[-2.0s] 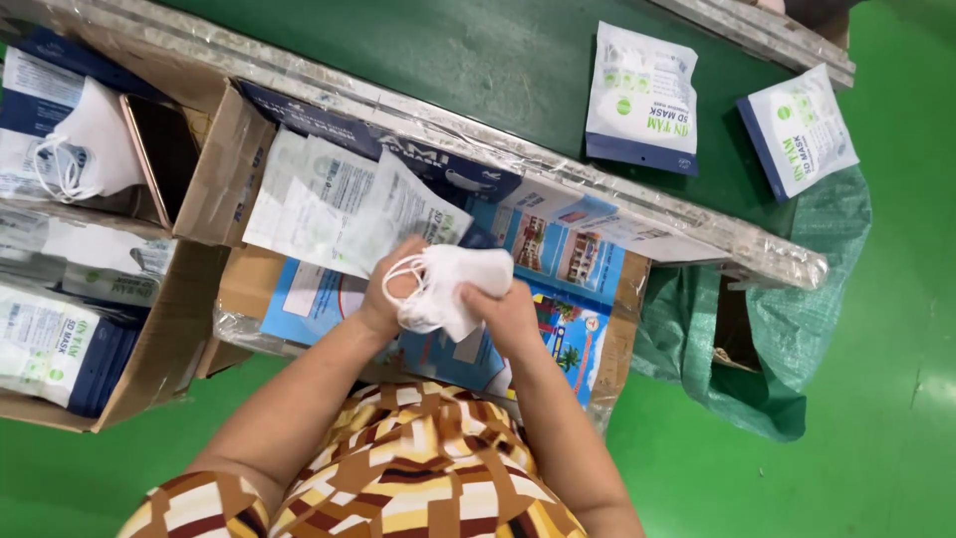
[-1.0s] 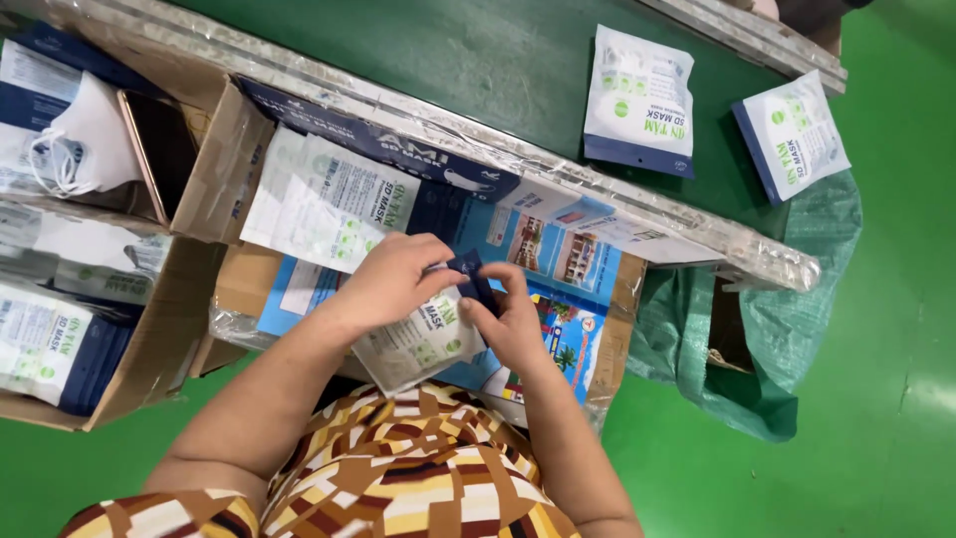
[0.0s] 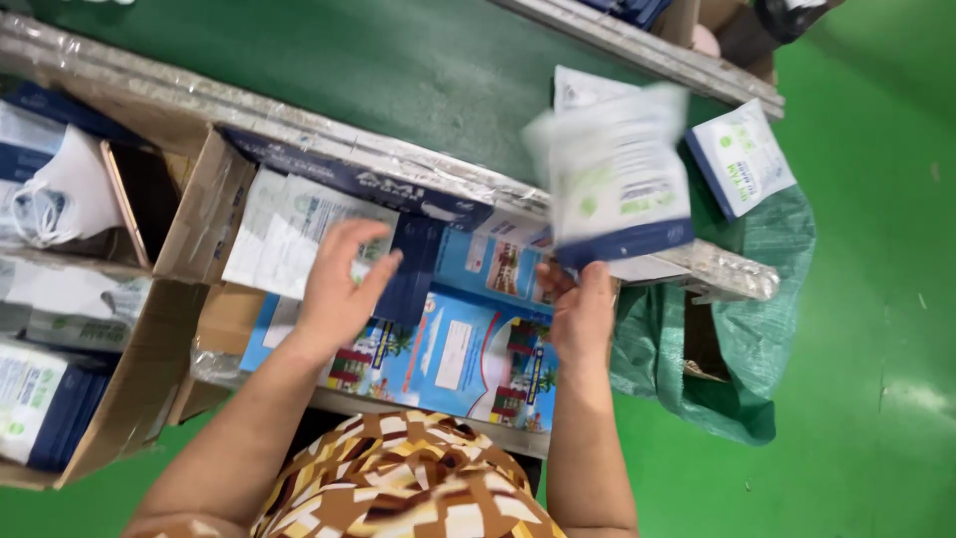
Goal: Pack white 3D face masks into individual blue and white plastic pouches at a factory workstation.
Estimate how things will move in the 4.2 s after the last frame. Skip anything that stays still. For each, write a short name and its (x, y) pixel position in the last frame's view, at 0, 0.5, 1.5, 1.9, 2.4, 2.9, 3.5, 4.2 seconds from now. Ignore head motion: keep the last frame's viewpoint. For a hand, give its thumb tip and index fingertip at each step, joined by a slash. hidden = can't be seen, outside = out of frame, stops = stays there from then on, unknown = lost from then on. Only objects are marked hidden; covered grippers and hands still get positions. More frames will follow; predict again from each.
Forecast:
blue and white mask pouch: (617, 176) (708, 118) stops
left hand: (392, 260)/(384, 233) (426, 307)/(422, 269) (410, 310)/(409, 272) (409, 311)/(408, 273) (408, 313)/(406, 274) (411, 313)/(409, 274) (411, 313)/(409, 277) (413, 318)/(404, 299)
right hand: (602, 263)/(586, 242) (447, 335)/(450, 328) stops

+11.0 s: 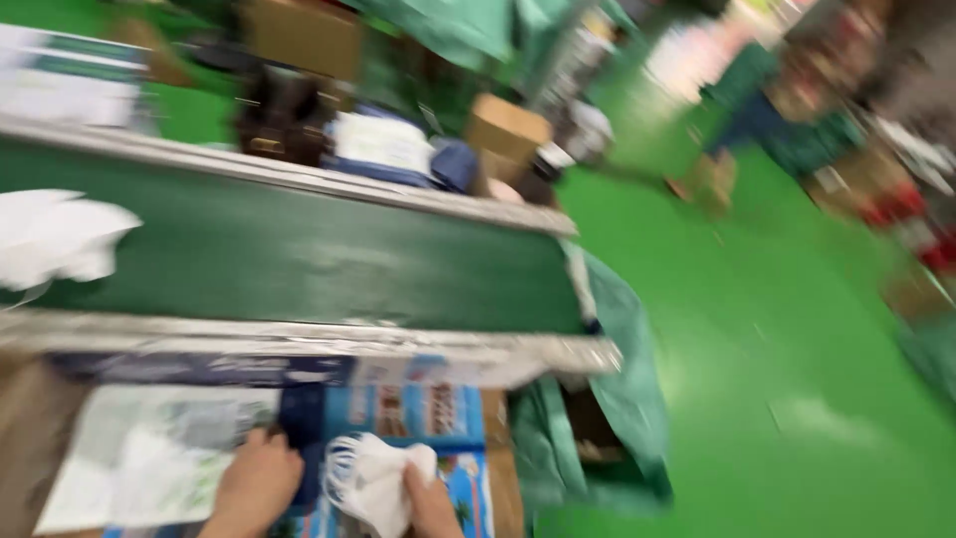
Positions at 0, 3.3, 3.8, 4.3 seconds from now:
blue and white mask pouch: (217, 456) hidden hidden outside

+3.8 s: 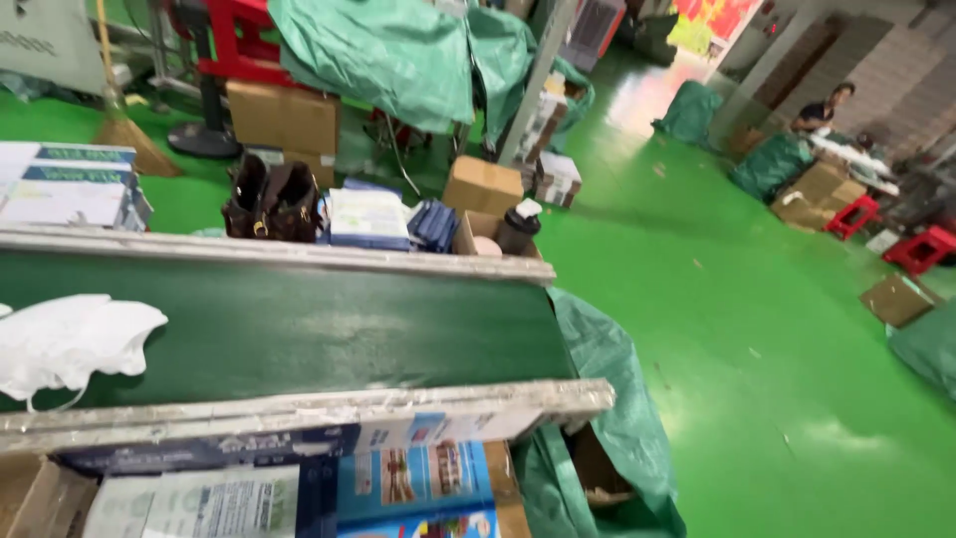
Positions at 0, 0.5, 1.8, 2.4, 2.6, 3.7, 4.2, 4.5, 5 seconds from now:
blue and white mask pouch: hidden outside (477, 353) (548, 293) hidden hidden hidden hidden hidden
stack of white masks: (75, 344) (75, 344) (75, 344) (269, 328) (380, 440) outside (421, 509) (386, 508) (395, 490)
blue and white mask pouch: (246, 502) (246, 502) (246, 502) (246, 502) (246, 502) (261, 510) (243, 510) (256, 508) (274, 506)
right hand: outside/(349, 530) outside (456, 452)/(442, 452) (418, 500)/(409, 480) (414, 462)/(412, 429) (467, 525)/(454, 518) outside/(405, 525) outside/(365, 525) outside/(358, 531)

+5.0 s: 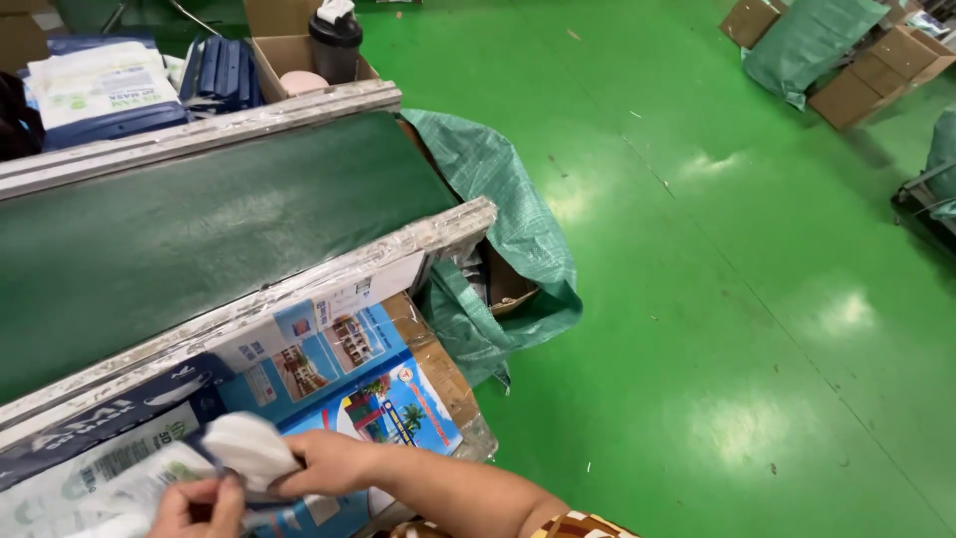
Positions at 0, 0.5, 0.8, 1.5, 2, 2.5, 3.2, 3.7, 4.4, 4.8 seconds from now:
stack of white masks: (248, 450) (255, 482) hidden hidden hidden hidden hidden hidden hidden hidden
blue and white mask pouch: (157, 490) (233, 505) (228, 501) outside (316, 220) hidden hidden hidden hidden hidden
stack of white masks: outside outside outside outside outside outside (283, 454) (430, 434) (220, 490) (263, 445)
blue and white mask pouch: (127, 448) (127, 448) (127, 448) (127, 448) (127, 448) (127, 448) (127, 448) (131, 500) (135, 480) (178, 489)
left hand: (233, 475)/(225, 491) (212, 477)/(201, 477) (184, 488)/(182, 490) (237, 517)/(226, 503) outside outside (290, 479)/(262, 402) (211, 463)/(200, 440) (231, 475)/(206, 472) (224, 478)/(212, 471)
right hand: (272, 497)/(259, 473) (286, 508)/(272, 493) (268, 513)/(255, 500) (275, 504)/(277, 490) (339, 355)/(325, 360) (319, 406)/(302, 394) (297, 466)/(282, 428) (370, 423)/(353, 418) (271, 487)/(253, 445) (287, 475)/(275, 469)

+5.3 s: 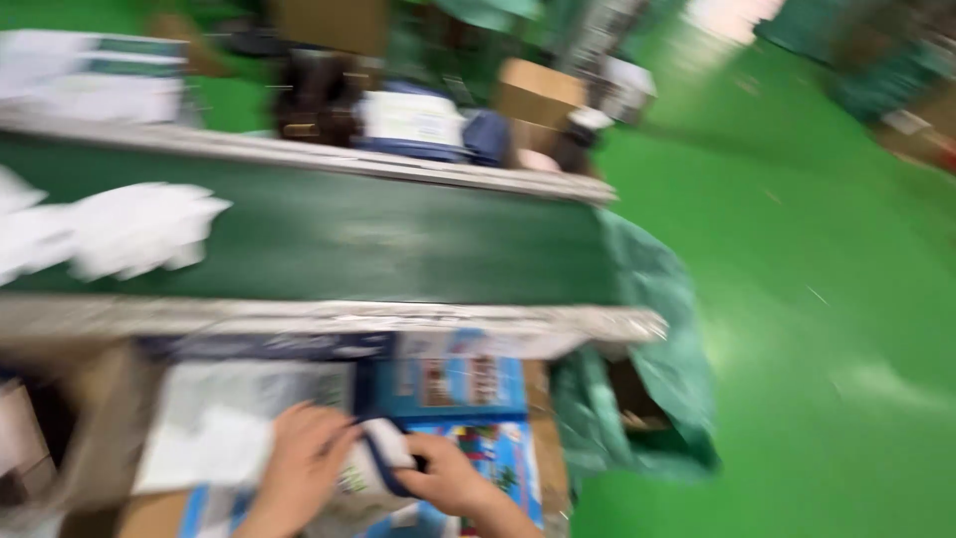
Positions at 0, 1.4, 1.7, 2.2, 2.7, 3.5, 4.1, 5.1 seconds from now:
blue and white mask pouch: (356, 471) (358, 490) (355, 508) (447, 377) (514, 281) (573, 232) hidden hidden
stack of white masks: (146, 229) (146, 229) (146, 229) (128, 225) (110, 222) (367, 363) (412, 400) (423, 443)
blue and white mask pouch: (269, 411) (269, 411) (269, 411) (269, 411) (269, 411) (269, 411) (269, 411) (388, 452)
left hand: (353, 438)/(348, 430) (340, 494)/(327, 489) (354, 507)/(347, 495) (363, 465)/(369, 441) (153, 298)/(90, 258) (326, 373)/(341, 354) (378, 421)/(344, 350) (368, 445)/(396, 409)
right hand: (395, 483)/(389, 471) (383, 450)/(381, 441) (367, 503)/(371, 488) (394, 481)/(393, 473) (454, 405)/(449, 393) (428, 372)/(413, 343) (433, 418)/(437, 395) (416, 459)/(410, 438)

